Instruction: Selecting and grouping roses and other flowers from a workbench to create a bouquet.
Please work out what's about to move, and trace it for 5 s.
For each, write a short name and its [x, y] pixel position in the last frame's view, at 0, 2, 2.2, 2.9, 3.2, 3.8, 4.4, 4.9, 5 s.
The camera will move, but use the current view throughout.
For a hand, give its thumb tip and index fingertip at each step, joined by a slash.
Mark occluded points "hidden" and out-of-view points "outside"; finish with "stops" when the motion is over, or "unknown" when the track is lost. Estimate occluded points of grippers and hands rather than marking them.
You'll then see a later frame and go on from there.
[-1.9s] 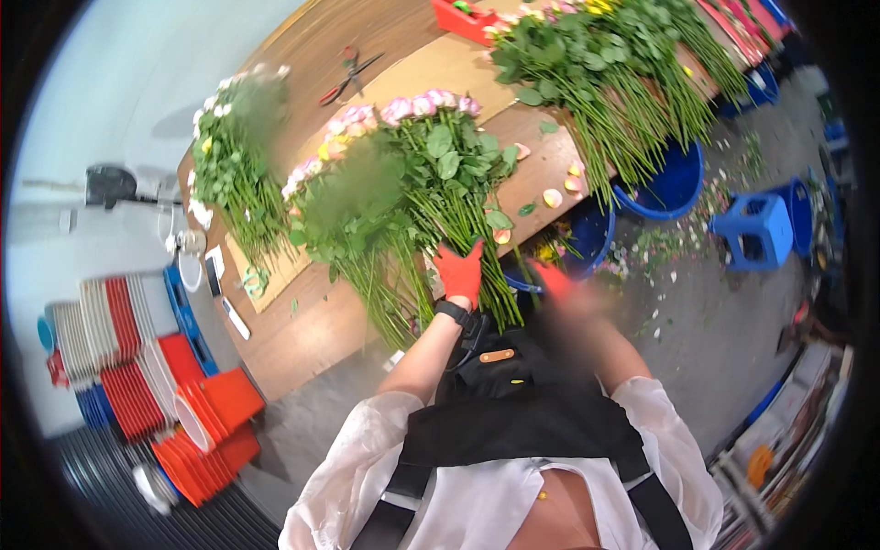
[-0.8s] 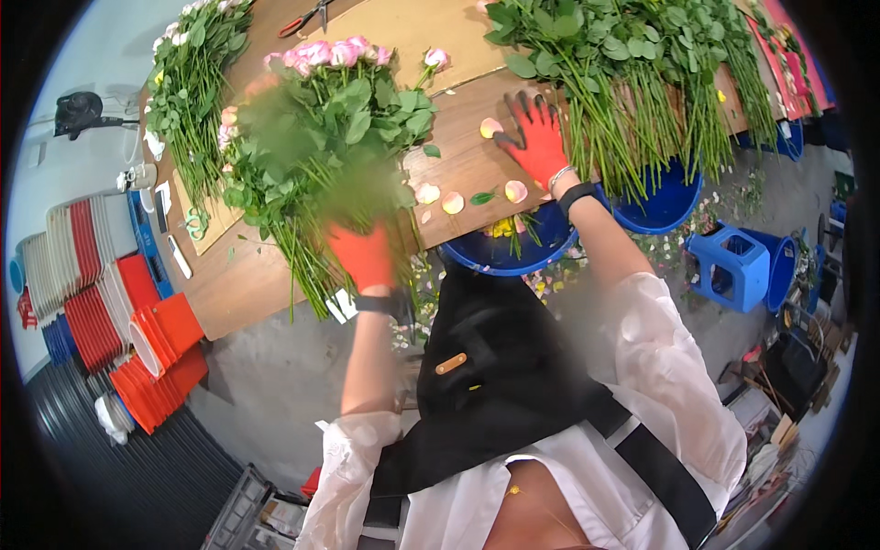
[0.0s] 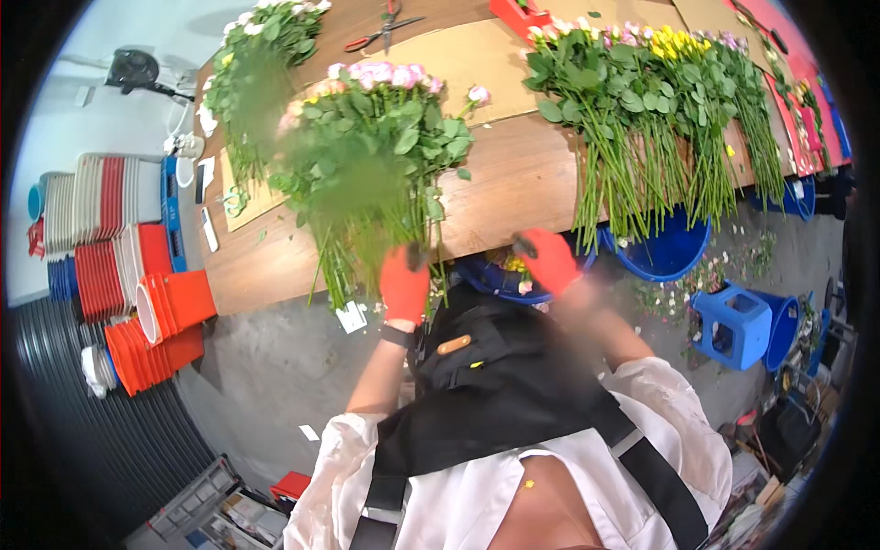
yellow-peach rose: hidden [401, 223] [433, 243] [432, 252] [443, 256] [438, 272] [448, 248] [466, 283] [466, 284]
left hand: [430, 258]/[418, 247] [411, 270]/[417, 231] [433, 282]/[441, 241] [436, 288]/[438, 257] [427, 281]/[413, 259] [442, 299]/[425, 280] [448, 287]/[441, 274] [462, 310]/[444, 292] [462, 309]/[445, 291]
right hand: [519, 256]/[520, 235] [493, 320]/[505, 255] [488, 311]/[492, 273] [515, 303]/[520, 254] [505, 322]/[506, 284] [440, 295]/[459, 278] [465, 310]/[492, 290] [473, 305]/[488, 288] [477, 307]/[492, 297]

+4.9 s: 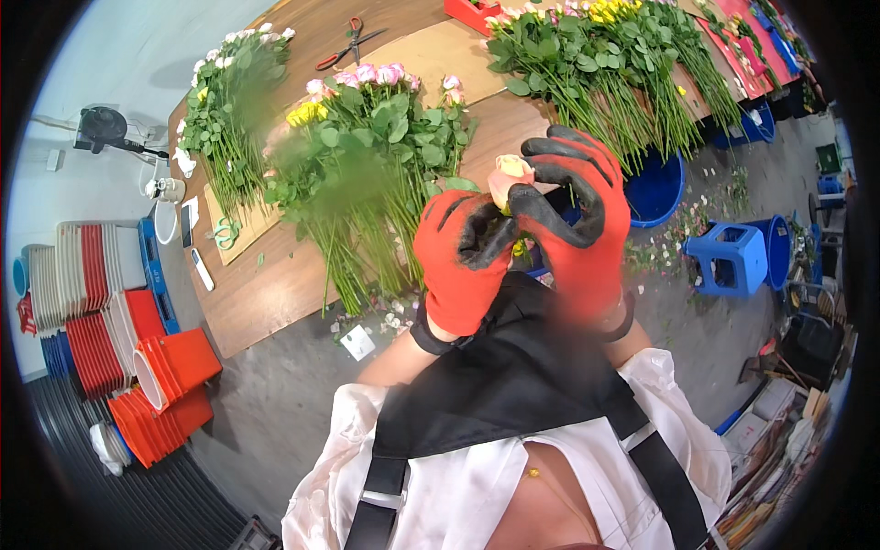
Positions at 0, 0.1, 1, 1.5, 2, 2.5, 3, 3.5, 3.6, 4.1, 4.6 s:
yellow-peach rose: [509, 186] [509, 186] [495, 190] [504, 181] [379, 182] [312, 200] [303, 259] [313, 241] [308, 239] [355, 217] [387, 237]
peach rose: [454, 98] [454, 98] [454, 98] [454, 98] [454, 98] [454, 98] [460, 100] [458, 98] [452, 80] [418, 149] [436, 180]
left hand: [505, 225]/[487, 208] [505, 224]/[487, 207] [492, 229]/[487, 206] [484, 218]/[482, 194] [385, 202]/[409, 195] [321, 216]/[335, 206] [344, 231]/[349, 216] [355, 209]/[370, 199] [357, 205]/[367, 193] [429, 220]/[431, 193] [453, 228]/[440, 194]
right hand: [522, 199]/[536, 167] [526, 200]/[541, 174] [520, 195]/[523, 154] [535, 194]/[545, 165] [567, 215]/[561, 195] [445, 171]/[449, 163] [461, 179]/[474, 162] [484, 166]/[493, 156] [489, 158]/[496, 145] [514, 237]/[513, 211] [541, 248]/[535, 187]

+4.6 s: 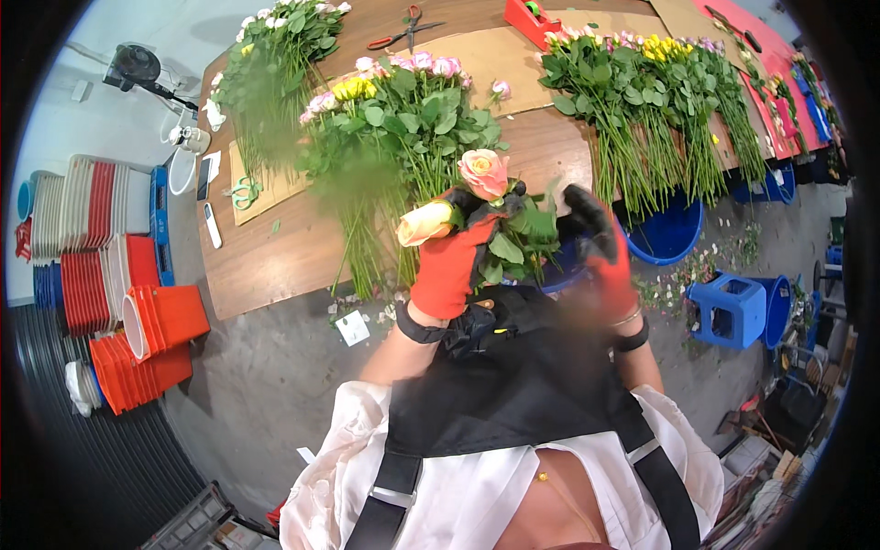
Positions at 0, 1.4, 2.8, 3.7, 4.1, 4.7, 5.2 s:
yellow-peach rose: [429, 223] [458, 234] [471, 246] [482, 268] [453, 250] [314, 248] [309, 262]
peach rose: [485, 176] [534, 190] [548, 199] [551, 213] [512, 186] [337, 196] [316, 231]
left hand: [497, 226]/[489, 190] [525, 236]/[527, 209] [539, 227]/[534, 202] [535, 247]/[539, 223] [510, 229]/[511, 202] [359, 219]/[377, 202] [345, 226]/[358, 215]
right hand: [577, 260]/[579, 201] [569, 265]/[586, 239] [575, 219]/[591, 186] [589, 212]/[584, 184] [594, 192]/[583, 176] [487, 178]/[490, 165] [460, 189]/[479, 157]

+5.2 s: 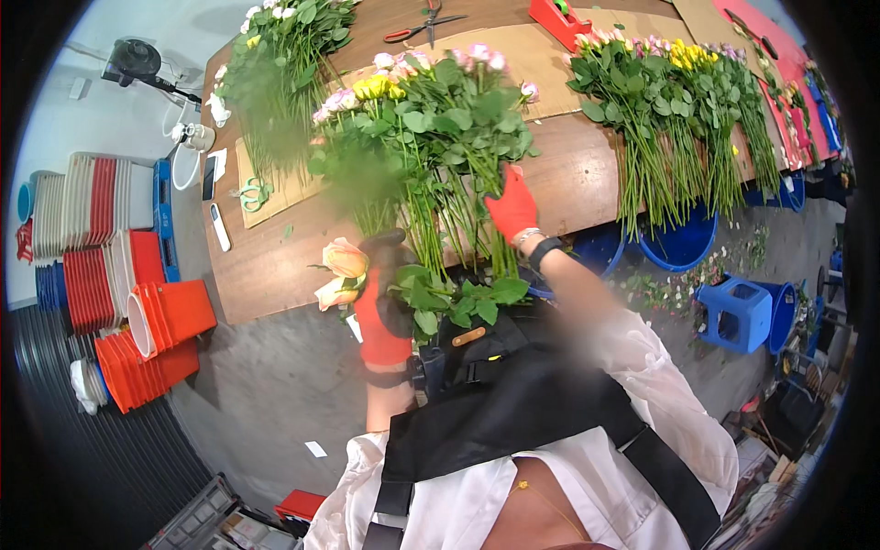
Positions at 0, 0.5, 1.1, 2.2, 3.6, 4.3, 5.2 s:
bunch of pink roses: [470, 137] [508, 140] stops
yellow-peach rose: [340, 291] [346, 264] [370, 201] [464, 266] [488, 272] [498, 275] [500, 267]
peach rose: [346, 258] [355, 228] [378, 158] [499, 233] [523, 226] [527, 224] [525, 217]
peach rose: hidden [440, 65] [404, 102] [548, 209] [571, 219] [572, 210] [568, 209]
left hand: [379, 252]/[391, 238] [393, 226]/[407, 212] [428, 179]/[425, 148] [531, 260]/[526, 228] [544, 263]/[543, 233] [547, 255]/[536, 222] [560, 258]/[548, 230]
right hand: [486, 198]/[507, 165] [547, 193]/[544, 184] [576, 254]/[576, 234] [632, 233]/[617, 208] [663, 284]/[680, 235] [666, 258]/[669, 214] [666, 281]/[661, 236]

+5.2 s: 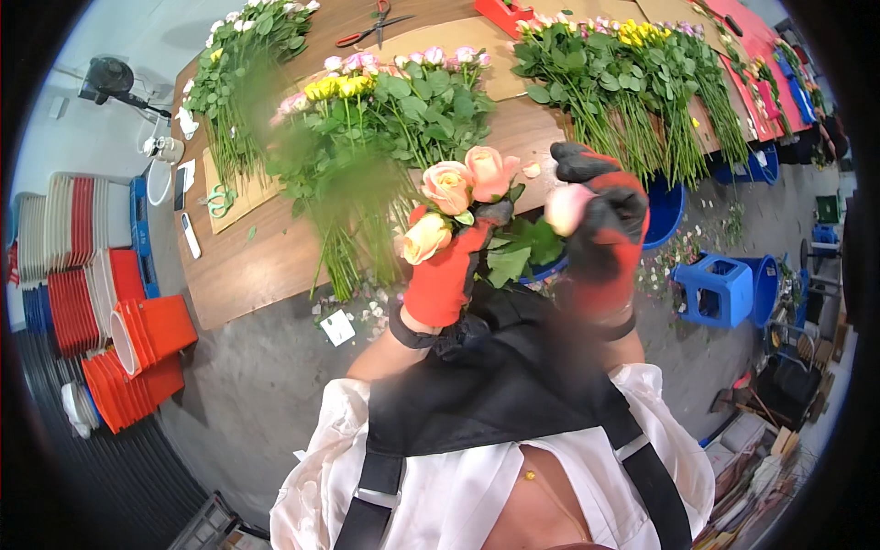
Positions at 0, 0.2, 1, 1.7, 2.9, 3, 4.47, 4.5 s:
yellow-peach rose: [426, 238] [361, 251] [301, 223] [380, 239] [416, 256] [420, 255] [481, 273] [479, 273]
peach rose: [447, 187] [368, 197] [296, 193] [386, 189] [428, 203] [430, 202] [461, 216] [459, 216]
peach rose: [490, 175] [403, 184] [307, 174] [415, 181] [466, 211] [470, 210] [502, 197] [500, 196]
peach rose: hidden hidden [397, 65] [451, 174] [514, 207] [517, 208] [544, 183] [543, 183]
left hand: [486, 224]/[471, 198] [426, 235]/[420, 208] [339, 188]/[349, 164] [440, 217]/[443, 182] [461, 239]/[472, 203] [466, 238]/[472, 203] [491, 240]/[478, 198] [494, 239]/[477, 199]
right hand: [587, 226]/[579, 182] [573, 193]/[556, 174] [507, 210]/[505, 189] [554, 214]/[551, 179] [537, 231]/[548, 193] [532, 234]/[547, 202] [551, 210]/[572, 195] [551, 212]/[570, 198]

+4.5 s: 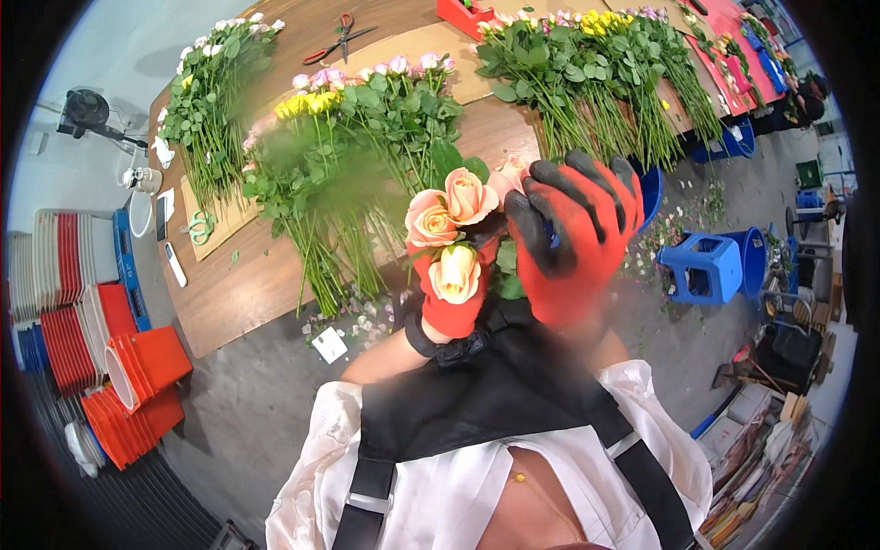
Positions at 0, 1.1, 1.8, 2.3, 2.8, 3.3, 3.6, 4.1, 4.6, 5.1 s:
yellow-peach rose: [455, 274] [321, 166] hidden hidden hidden hidden hidden hidden hidden hidden
peach rose: [430, 220] [326, 130] hidden hidden hidden hidden hidden hidden hidden hidden
peach rose: [469, 197] [341, 96] hidden hidden hidden hidden hidden hidden hidden hidden
peach rose: [509, 179] [345, 67] hidden hidden hidden hidden hidden hidden hidden hidden
peach-pink rose: hidden hidden hidden hidden [452, 97] [318, 156] [369, 162] [464, 183] [459, 187] [437, 182]
left hand: [467, 239]/[446, 201] [397, 170]/[393, 145] [399, 230]/[404, 210] [378, 239]/[379, 224] [372, 235]/[375, 220] [340, 178]/[344, 164] [384, 192]/[386, 175] [458, 230]/[454, 201] [453, 226]/[437, 202] [438, 228]/[429, 203]
right hand: [518, 206]/[534, 190] [510, 279]/[503, 231] [536, 125]/[553, 98] [425, 189]/[442, 177] [466, 167]/[470, 155] [504, 242]/[498, 221] [512, 248]/[507, 216] [489, 212]/[504, 172] [503, 209]/[502, 153] [474, 204]/[474, 169]

